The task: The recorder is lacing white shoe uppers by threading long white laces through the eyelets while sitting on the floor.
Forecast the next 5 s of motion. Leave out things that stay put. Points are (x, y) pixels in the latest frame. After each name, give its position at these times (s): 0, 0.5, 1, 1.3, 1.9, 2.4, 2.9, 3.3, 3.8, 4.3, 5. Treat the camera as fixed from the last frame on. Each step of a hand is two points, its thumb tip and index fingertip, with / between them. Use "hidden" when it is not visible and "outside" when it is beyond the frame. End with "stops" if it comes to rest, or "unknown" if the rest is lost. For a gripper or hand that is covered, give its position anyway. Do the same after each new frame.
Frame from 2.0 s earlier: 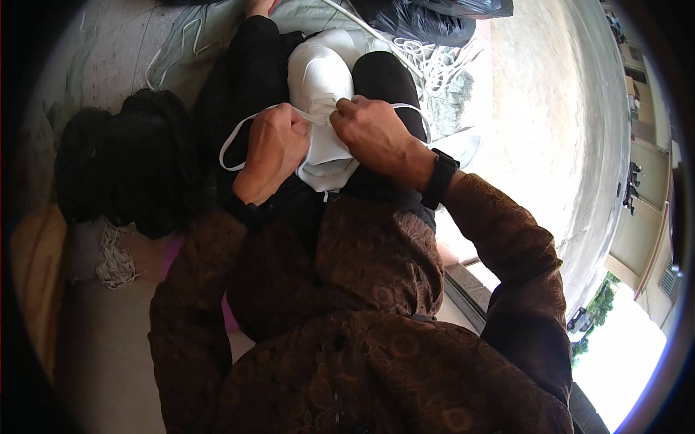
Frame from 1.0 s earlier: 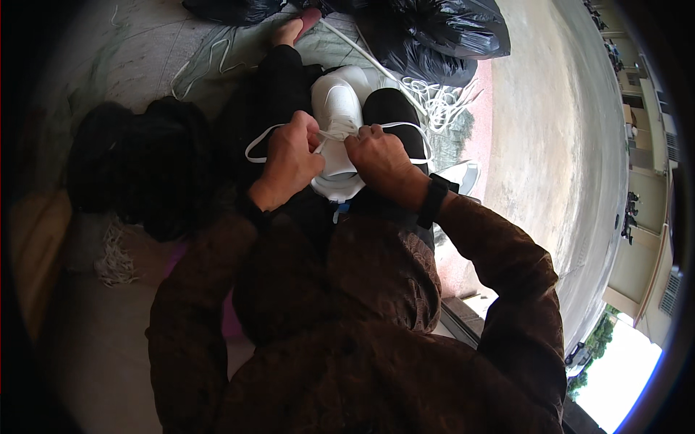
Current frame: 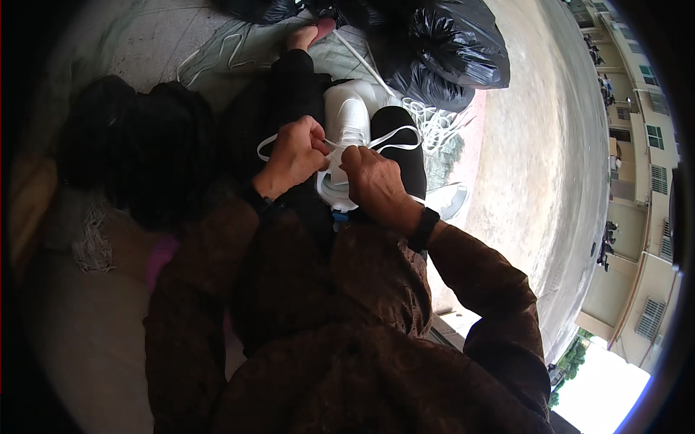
white shoe upper: (346, 141) (359, 138) (366, 140) (361, 143) (362, 147) (354, 148) (356, 146) (365, 146) (359, 145) (357, 139) (373, 144)
white shoelace: (350, 142) (357, 143) (368, 157) (320, 158) (330, 142) (332, 154) (347, 155) (350, 152) (342, 149) (347, 147) (374, 162)
left hand: (323, 163)/(320, 140) (343, 208)/(344, 195) (348, 179)/(340, 175) (200, 157)/(199, 160) (183, 83)/(188, 96) (264, 128)/(273, 126) (320, 159)/(318, 160) (328, 163)/(326, 159) (325, 164)/(338, 142) (314, 160)/(311, 134) (367, 211)/(364, 179)
right hand: (345, 170)/(350, 162) (350, 202)/(347, 196) (487, 154)/(482, 162) (372, 143)/(382, 142) (381, 161)/(383, 159) (364, 165)/(367, 162) (366, 166)/(374, 161) (362, 177)/(371, 163) (358, 169)/(362, 159) (330, 175)/(336, 161) (511, 162)/(508, 171)

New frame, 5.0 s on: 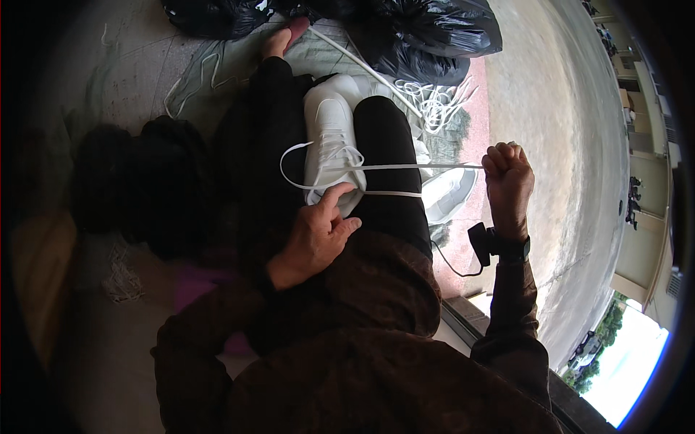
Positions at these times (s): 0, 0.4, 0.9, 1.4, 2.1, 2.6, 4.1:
white shoelace: (353, 166) (329, 187) (323, 172) (310, 163) (322, 166) (329, 167) (331, 169)
left hand: (353, 219)/(344, 186) (322, 211)/(307, 215) (212, 165)/(200, 152) (180, 141)/(190, 164) (294, 186)/(297, 182) (296, 185)/(297, 179) (294, 182)/(293, 183)
right hand: (506, 137)/(503, 148) (349, 156)/(342, 141) (376, 185)/(373, 181) (366, 182)/(356, 171) (351, 185)/(346, 177) (358, 190)/(355, 174) (349, 187)/(354, 178)

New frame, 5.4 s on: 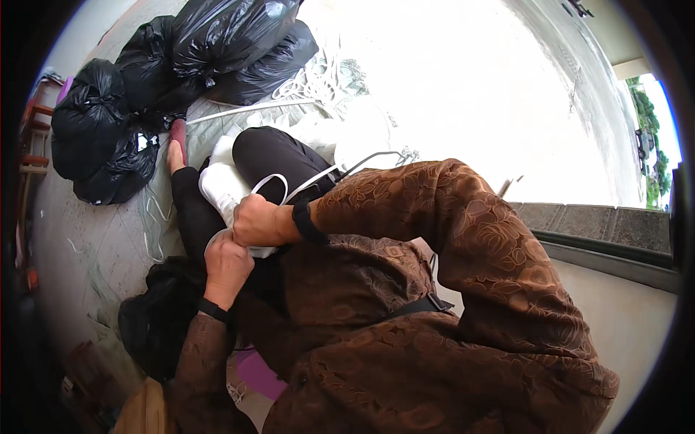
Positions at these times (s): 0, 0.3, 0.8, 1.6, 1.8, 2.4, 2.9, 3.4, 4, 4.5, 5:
white shoelace: (229, 206) (231, 207) (241, 213) (233, 228) (268, 225) (255, 231) (254, 220) (248, 223) (258, 217) (258, 217) hidden
white shoe upper: (355, 141) (355, 141) (355, 141) (355, 141) (355, 141) (355, 141) (355, 141) (355, 141) (384, 170) (302, 138) (248, 229)
left hand: (240, 248)/(239, 239) (242, 239)/(240, 233) (228, 245)/(231, 247) (246, 261)/(243, 246) (249, 258)/(250, 259) (235, 251)/(229, 249) (228, 242)/(220, 243) (240, 240)/(240, 244) (225, 245)/(223, 249) (331, 198)/(319, 180) (246, 266)/(244, 258)
right hand: (250, 234)/(251, 226) (252, 223)/(248, 214) (252, 266)/(236, 246) (208, 257)/(212, 255) (257, 209)/(258, 206) (253, 251)/(246, 253) (257, 245)/(252, 245) (251, 238)/(252, 233) (401, 155)/(398, 152) (295, 100)/(296, 94) (291, 227)/(281, 201)

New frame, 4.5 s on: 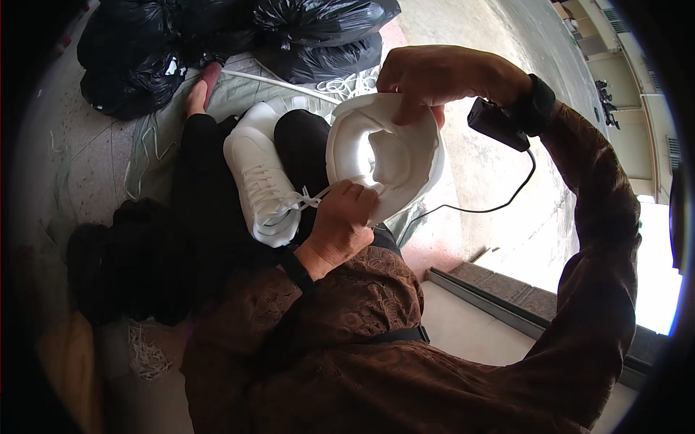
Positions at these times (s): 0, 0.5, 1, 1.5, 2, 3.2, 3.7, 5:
white shoe upper: (386, 155) (270, 209) (268, 202) (269, 182) stops
white shoelace: hidden hidden hidden hidden hidden (400, 108) (334, 142) (277, 158)
left hand: (372, 215)/(373, 197) (249, 245)/(248, 235) (279, 253)/(242, 222) (251, 244)/(240, 217) (227, 210)/(222, 202) (222, 219)/(218, 209) (263, 242)/(283, 227) (95, 270)/(96, 260)
right hand: (398, 120)/(392, 112) (319, 226)/(319, 197) (310, 221)/(314, 199) (320, 160)/(322, 158) (339, 107)/(334, 97) (425, 121)/(427, 117) (300, 258)/(295, 247) (423, 105)/(429, 120)

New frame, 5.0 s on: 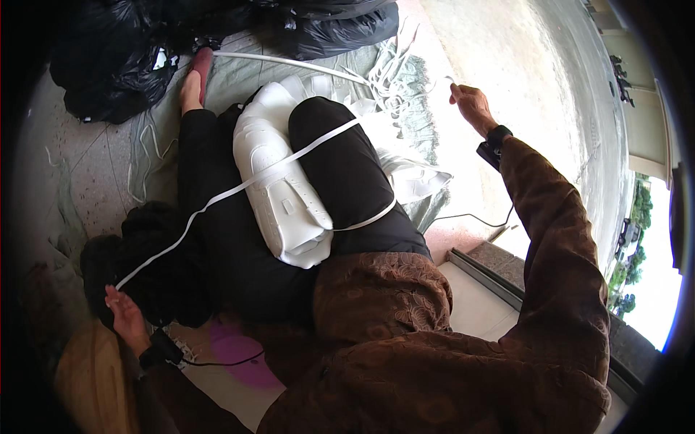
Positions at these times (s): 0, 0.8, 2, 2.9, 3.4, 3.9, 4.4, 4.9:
white shoe upper: (287, 201) (279, 203) (275, 206) (276, 210) (271, 220) stops
white shoelace: (285, 163) (258, 168) (249, 162) (269, 146) (254, 159) (258, 161) stops
left hand: (110, 303)/(108, 292) (252, 195)/(248, 193) (246, 206)/(223, 179) (251, 216)/(248, 188) (254, 212)/(231, 185) (253, 217)/(238, 195) (259, 218)/(243, 195) (258, 209)/(237, 185)
right hand: (445, 85)/(451, 102) (297, 181)/(294, 177) (279, 185)/(280, 160) (275, 205)/(270, 152) (274, 211)/(266, 181) (267, 204)/(267, 185) (270, 205)/(266, 187) (266, 200)/(265, 181)

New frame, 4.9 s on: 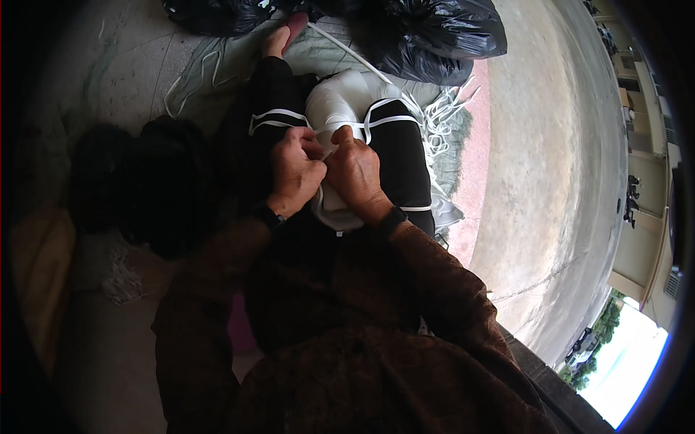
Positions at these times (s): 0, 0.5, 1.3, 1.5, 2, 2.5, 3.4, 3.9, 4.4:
white shoe upper: (330, 174) (327, 174) (343, 158) (345, 163) (343, 175) (339, 185) (333, 167) stops
white shoelace: (342, 125) (338, 125) (345, 121) (357, 117) (348, 133) (362, 127) (330, 162) (385, 122) (451, 125)
left hand: (318, 161)/(313, 132) (316, 161)/(317, 127) (349, 183)/(350, 184) (383, 217)/(374, 250) (349, 163)/(341, 148) (347, 156)/(338, 152) (320, 163)/(326, 149) (276, 148)/(274, 133) (392, 155)/(397, 130)
right hand: (329, 158)/(340, 141) (330, 160)/(336, 146) (368, 203)/(385, 186) (356, 168)/(373, 143) (358, 165)/(360, 156) (356, 165)/(358, 155) (334, 169)/(333, 171) (428, 49)/(417, 55) (603, 73)/(600, 56)

